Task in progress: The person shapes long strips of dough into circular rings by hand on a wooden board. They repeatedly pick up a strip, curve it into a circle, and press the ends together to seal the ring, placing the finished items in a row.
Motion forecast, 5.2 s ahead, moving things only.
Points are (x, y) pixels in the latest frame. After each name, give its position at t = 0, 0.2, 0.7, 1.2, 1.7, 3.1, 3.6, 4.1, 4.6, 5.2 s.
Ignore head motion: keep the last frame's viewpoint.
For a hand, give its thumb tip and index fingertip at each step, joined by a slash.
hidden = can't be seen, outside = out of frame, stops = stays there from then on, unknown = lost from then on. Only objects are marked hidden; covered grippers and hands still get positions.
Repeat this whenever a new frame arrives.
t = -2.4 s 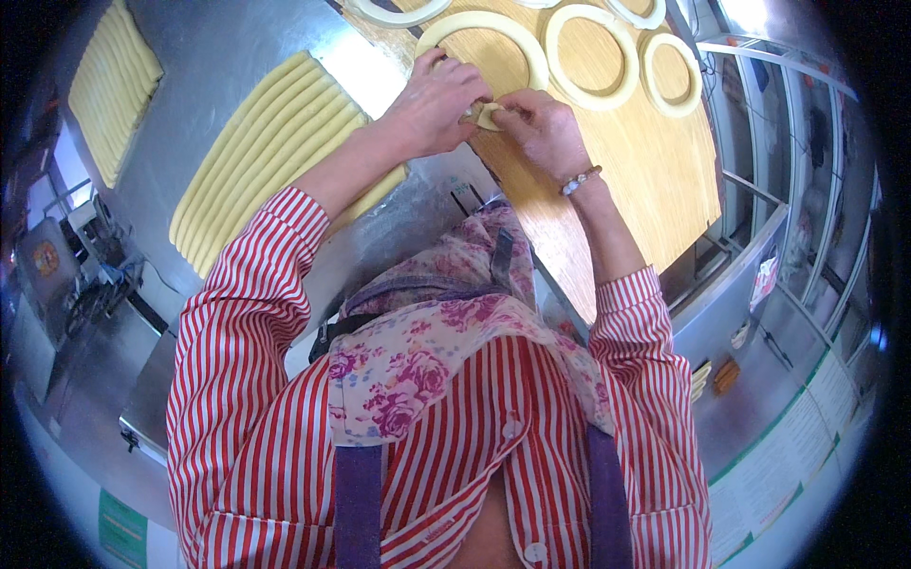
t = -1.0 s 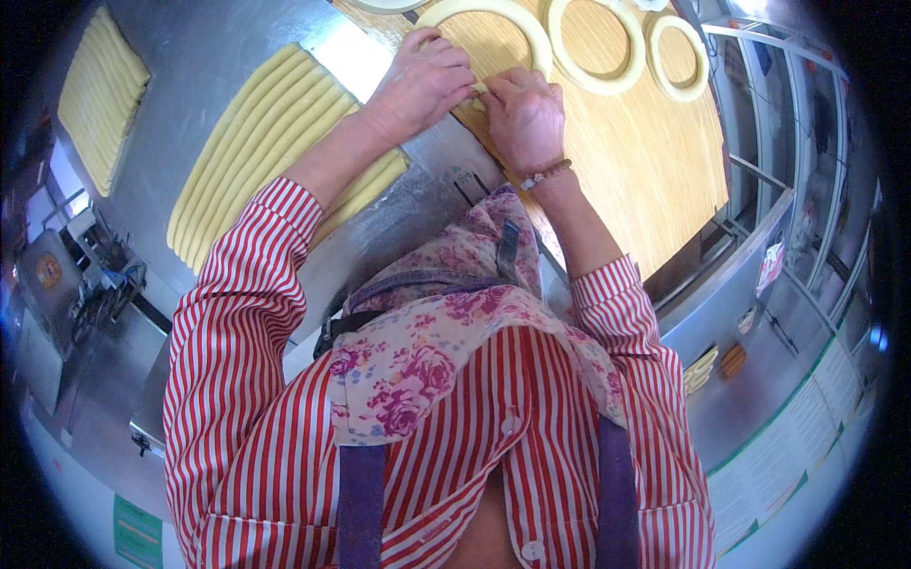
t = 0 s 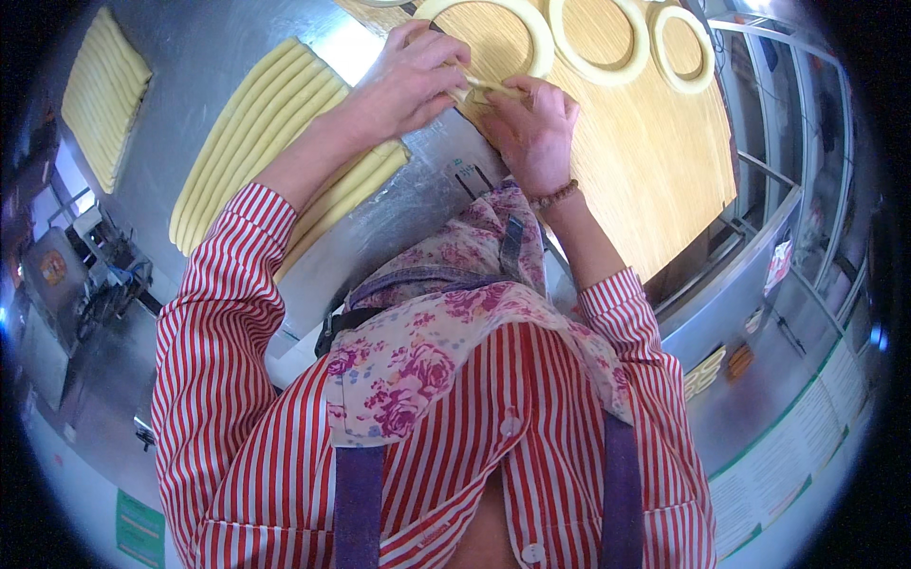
pale yellow dough ring: (484, 41) (488, 38) (483, 36) (483, 31) (479, 31) (487, 34) (497, 26) (506, 32) (518, 33) (511, 23)
left hand: (449, 100)/(461, 83) (456, 88)/(465, 71) (461, 83)/(464, 73) (450, 82)/(463, 68) (439, 79)/(473, 47) (484, 73)/(508, 49) (449, 47)/(447, 19) (468, 7)/outside (414, 15)/outside outside
right hand: (489, 116)/(491, 96) (489, 99)/(493, 85) (485, 87)/(485, 81) (474, 93)/(482, 79) (472, 92)/(476, 80) (514, 116)/(516, 98) (539, 23)/(553, 3) (540, 14)/outside (599, 73)/(605, 43) (558, 33)/(580, 26)

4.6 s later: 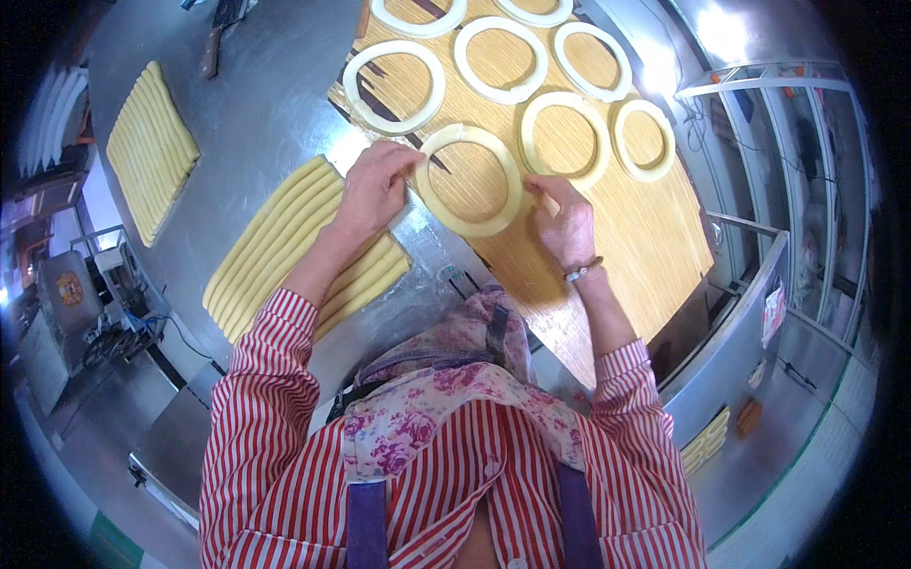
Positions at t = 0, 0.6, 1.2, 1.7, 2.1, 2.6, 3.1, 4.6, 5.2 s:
pale yellow dough ring: (468, 179) (465, 171) (456, 168) (458, 164) (458, 164) (453, 162) (433, 143) (460, 136) (460, 136)
pale yellow length of dough: (366, 294) (366, 294) (366, 294) (366, 294) (366, 294) (366, 294) hidden (297, 303) (301, 309)
left hand: (400, 171)/(423, 146) (459, 127)/(468, 102) (422, 136)/(426, 116) (430, 127)/(434, 101) (438, 176)/(439, 151) (438, 220)/(446, 184) (397, 228)/(402, 184) (275, 331)/(264, 321) (271, 344)/(264, 338)
right hand: (530, 197)/(532, 173) (501, 169)/(518, 159) (467, 134)/(475, 113) (463, 121)/(467, 104) (483, 164)/(487, 141) (478, 191)/(477, 166) (446, 208)/(442, 182) (310, 311)/(296, 297) (353, 282)/(339, 272)

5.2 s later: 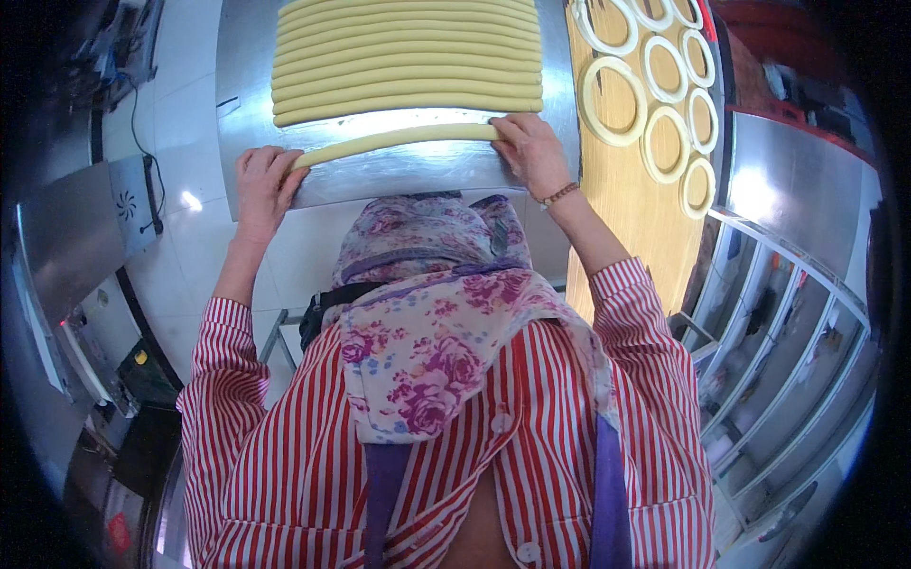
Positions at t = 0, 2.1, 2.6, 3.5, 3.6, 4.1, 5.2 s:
pale yellow length of dough: (406, 135) (678, 218) (717, 250) (727, 252) (728, 249) (717, 241) (720, 248)
left hand: (303, 169)/(297, 153) (643, 139)/(649, 130) (710, 238)/(717, 230) (707, 234)/(706, 242) (707, 242)/(706, 246) (717, 227)/(721, 227) (711, 247)/(708, 247)
right hand: (496, 144)/(493, 122) (690, 280)/(691, 272) (690, 294)/(691, 296) (696, 305)/(699, 293) (700, 292)/(707, 281) (715, 263)/(718, 262) (707, 252)/(710, 253)

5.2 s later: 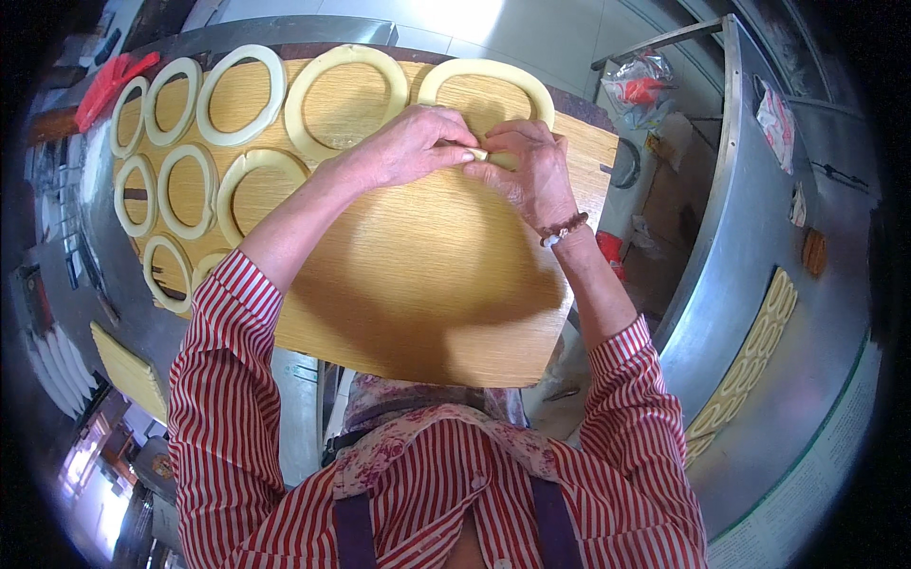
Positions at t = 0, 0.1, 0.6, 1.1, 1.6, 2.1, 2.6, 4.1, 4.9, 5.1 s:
left hand: (462, 160)/(471, 151) (467, 154)/(472, 148) (481, 173)/(474, 150) (487, 167)/(484, 149) (479, 153)/(475, 142) (480, 151)/(475, 143) (458, 154)/(472, 133) (483, 160)/(480, 151) (453, 157)/(476, 126) (460, 149)/(488, 118)
right hand: (470, 174)/(487, 149) (472, 172)/(489, 149) (506, 174)/(503, 153) (512, 159)/(516, 146) (504, 154)/(508, 145) (499, 153)/(499, 141) (484, 159)/(495, 142) (500, 160)/(499, 146) (490, 163)/(492, 153) (498, 172)/(492, 154)

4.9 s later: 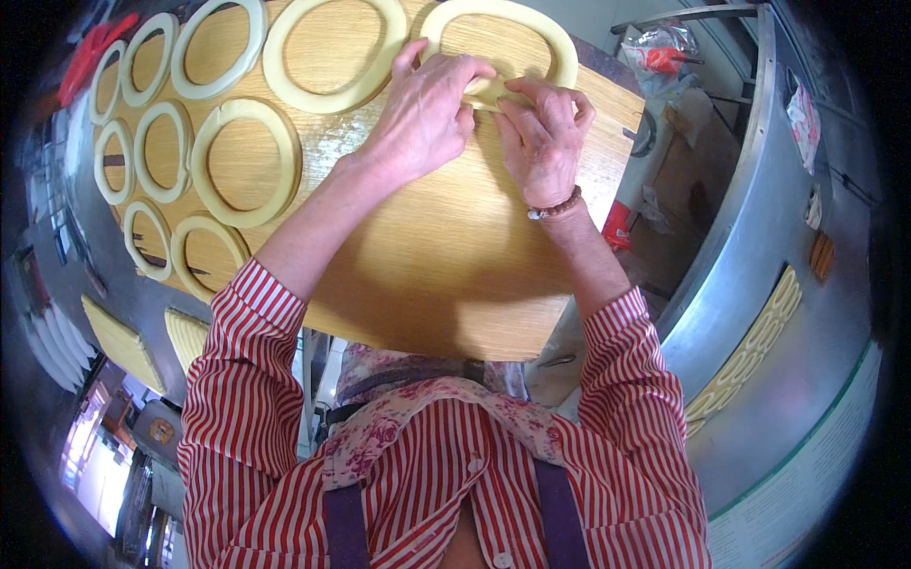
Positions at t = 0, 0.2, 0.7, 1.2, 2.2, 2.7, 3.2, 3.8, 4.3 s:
pale yellow length of dough: (497, 54) (497, 56) (494, 58) (498, 57) (512, 35) (479, 85) stops
left hand: (456, 109)/(484, 75) (465, 100)/(499, 66) (496, 91)/(504, 71) (490, 175)/(521, 131) (415, 63)/(456, 33) (497, 51)/(505, 19) (490, 33)/(506, 23) (497, 41)/(514, 28) (505, 39)/(504, 28)
right hand: (500, 118)/(503, 107) (508, 130)/(503, 109) (565, 140)/(567, 109) (579, 78)/(592, 62) (591, 98)/(581, 65) (524, 63)/(537, 35) (519, 61)/(523, 40) (523, 50)/(533, 30) (523, 47)/(531, 34)

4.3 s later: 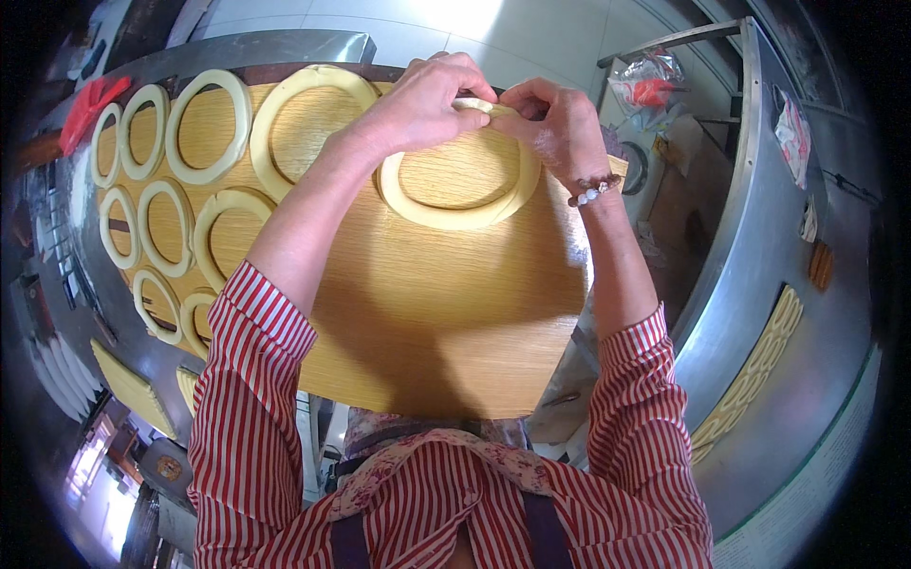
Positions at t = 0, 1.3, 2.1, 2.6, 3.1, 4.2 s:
pale yellow length of dough: (460, 164) (461, 158) (460, 154) (481, 142) (457, 149) (319, 545)
left hand: (484, 114)/(483, 102) (454, 110)/(464, 81) (449, 90)/(455, 51) (442, 107)/(453, 68) (440, 226)/(442, 195) (280, 477)/(255, 474)
right hand: (500, 120)/(507, 106) (501, 123)/(515, 104) (510, 155)/(539, 114) (497, 214)/(509, 181) (503, 135)/(529, 93) (274, 464)/(250, 458)

